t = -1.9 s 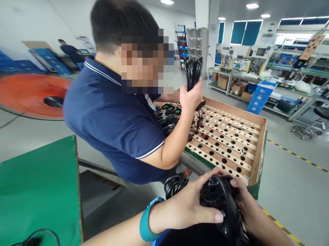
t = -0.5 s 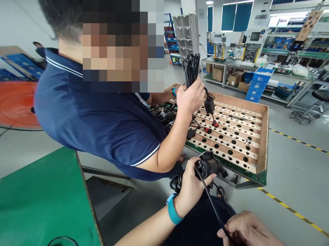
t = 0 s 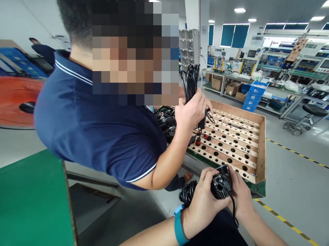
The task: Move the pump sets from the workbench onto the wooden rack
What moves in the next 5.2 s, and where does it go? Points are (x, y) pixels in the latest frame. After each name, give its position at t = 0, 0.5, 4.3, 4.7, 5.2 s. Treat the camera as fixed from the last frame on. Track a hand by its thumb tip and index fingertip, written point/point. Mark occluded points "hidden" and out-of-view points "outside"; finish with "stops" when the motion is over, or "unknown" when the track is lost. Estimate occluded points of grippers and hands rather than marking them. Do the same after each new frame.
black pump set with controller and cable: (216, 186) (250, 135) (231, 134) (229, 134) (230, 137)
left hand: (228, 197)/(219, 174) (219, 156)/(211, 142) (240, 131)/(232, 129) (229, 139)/(224, 143) (229, 144)/(227, 143)
right hand: (223, 190)/(227, 168) (249, 122)/(250, 117) (229, 134)/(229, 138) (231, 130)/(231, 134) (233, 138)/(234, 133)

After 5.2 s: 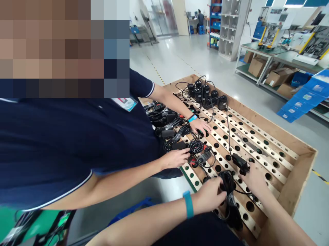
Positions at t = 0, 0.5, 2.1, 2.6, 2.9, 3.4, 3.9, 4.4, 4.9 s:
black pump set with controller and cable: (235, 174) (238, 167) (241, 148) (217, 136) (213, 132) (210, 134) (209, 134) (207, 132) (203, 130)
black pump set with controller and cable: (198, 147) (198, 147) (198, 147) (198, 147) (198, 147) (198, 147) (198, 147) (198, 147) (197, 130)
left hand: (225, 194)/(224, 187) (212, 181)/(218, 176) (224, 171)/(221, 179) (218, 177)/(216, 177) (211, 167)/(209, 169) (194, 128)/(197, 127) (196, 131)/(196, 128) (196, 123)/(196, 121) (197, 121)/(197, 119)

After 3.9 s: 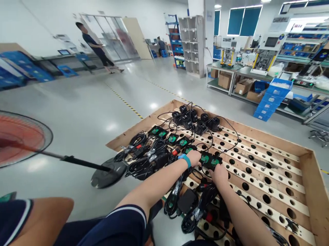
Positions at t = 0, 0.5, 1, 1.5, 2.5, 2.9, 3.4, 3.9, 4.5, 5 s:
black pump set with controller and cable: (215, 163) (212, 161) (208, 161) (231, 193) (236, 201) (235, 200) (240, 217) (243, 227) (224, 210) (216, 197)
black pump set with controller and cable: (205, 186) (205, 186) (201, 163) (211, 183) (207, 191) (214, 193) stops
left hand: (200, 165)/(198, 161) (195, 154)/(194, 151) (197, 151)/(196, 149) (236, 218)/(228, 198) (183, 183)/(181, 173) (208, 220)/(207, 214) unknown
right hand: (210, 170)/(216, 169) (206, 168)/(213, 168) (205, 165)/(211, 163) outside (249, 245)/(254, 241) (241, 223)/(250, 202) (238, 219)/(235, 209) (238, 216)/(237, 218) (230, 210)/(228, 207) (219, 205)/(222, 198)

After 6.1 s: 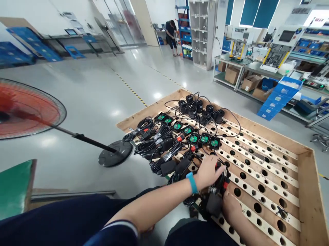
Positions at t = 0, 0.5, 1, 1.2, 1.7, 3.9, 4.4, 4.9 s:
black pump set with controller and cable: (218, 179) (216, 167) (205, 145) (205, 143) (206, 148) hidden hidden hidden
black pump set with controller and cable: (205, 147) (205, 147) (192, 139) (195, 140) (198, 153) hidden hidden hidden
left hand: (225, 169)/(220, 159) (213, 148)/(211, 137) (199, 138)/(190, 130) (199, 142)/(189, 132) (207, 143)/(206, 136) outside unknown
right hand: (227, 199)/(226, 188) (224, 164)/(227, 154) (203, 151)/(207, 141) (203, 151)/(206, 142) (203, 154)/(208, 143) unknown

